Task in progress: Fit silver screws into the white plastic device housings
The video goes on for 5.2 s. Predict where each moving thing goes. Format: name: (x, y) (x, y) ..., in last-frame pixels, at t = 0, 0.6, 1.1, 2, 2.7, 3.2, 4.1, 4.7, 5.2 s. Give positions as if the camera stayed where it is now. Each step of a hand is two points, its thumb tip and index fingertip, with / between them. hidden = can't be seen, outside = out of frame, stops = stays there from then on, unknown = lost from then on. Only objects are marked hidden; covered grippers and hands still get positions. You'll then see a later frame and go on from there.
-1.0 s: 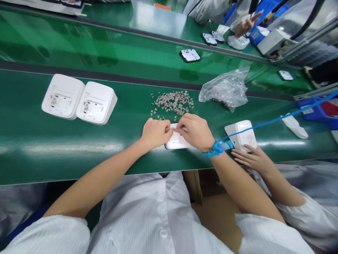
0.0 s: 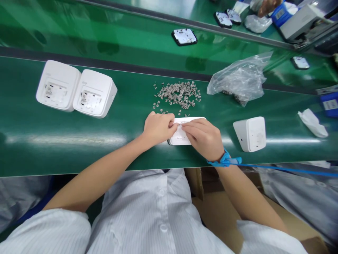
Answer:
white plastic housing: (58, 85) (58, 85) (58, 85) (58, 85) (54, 90) (25, 109) outside hidden hidden
white plastic housing: (95, 93) (95, 93) (95, 93) (95, 93) (95, 93) (85, 109) (48, 102) stops
white plastic housing: (183, 132) (183, 131) (183, 132) (136, 160) (133, 112) (116, 112) (77, 101) stops
left hand: (176, 123)/(168, 128) (176, 125)/(169, 128) (178, 125)/(171, 128) (115, 157)/(112, 164) (79, 102)/(59, 99) (61, 117)/(46, 116) (215, 103)/(217, 110) (265, 114)/(268, 123) (242, 158)/(249, 150)
right hand: (188, 129)/(180, 131) (187, 127)/(180, 127) (184, 124)/(181, 120) (193, 132)/(190, 131) (121, 137)/(121, 129) (108, 141)/(106, 132) (210, 129)/(203, 122) (273, 140)/(261, 136) (295, 144)/(284, 141)

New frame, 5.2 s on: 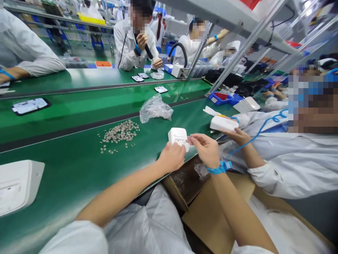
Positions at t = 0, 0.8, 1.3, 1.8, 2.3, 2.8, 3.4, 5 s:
white plastic housing: (178, 139) (157, 159) (158, 159) (157, 158) (155, 158) (156, 158) (155, 157) hidden
left hand: (182, 158)/(185, 150) (152, 171)/(152, 161) (155, 180)/(153, 163) (156, 181)/(155, 163) (157, 182)/(155, 164) (156, 180)/(155, 163) (158, 184)/(156, 165) unknown
right hand: (189, 137)/(189, 136) (153, 151)/(155, 154) (152, 151)/(155, 152) (155, 150)/(154, 153) (153, 155)/(151, 157) (155, 158)/(151, 159) (155, 158)/(150, 160) unknown

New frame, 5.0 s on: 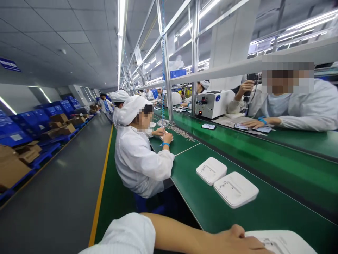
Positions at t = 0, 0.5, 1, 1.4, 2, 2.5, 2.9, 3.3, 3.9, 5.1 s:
white plastic housing: hidden (273, 218) (253, 195) (250, 191) stops

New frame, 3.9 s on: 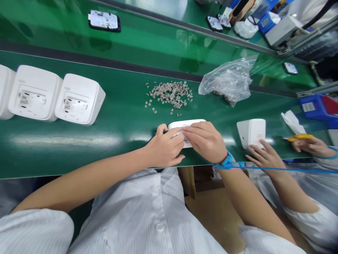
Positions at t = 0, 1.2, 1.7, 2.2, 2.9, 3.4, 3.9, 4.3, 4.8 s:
white plastic housing: (185, 133) (119, 134) (115, 116) (111, 100) stops
white plastic housing: (252, 134) hidden hidden hidden (181, 134) (186, 133) (181, 134) stops
left hand: (184, 154)/(178, 146) (129, 163)/(116, 152) unknown

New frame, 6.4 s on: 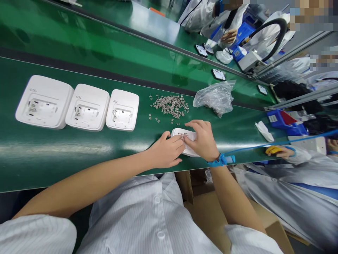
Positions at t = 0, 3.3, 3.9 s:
white plastic housing: (185, 142) (157, 107) (157, 107)
right hand: (186, 134)/(185, 126) (167, 118)/(166, 117) (165, 118)/(164, 118)

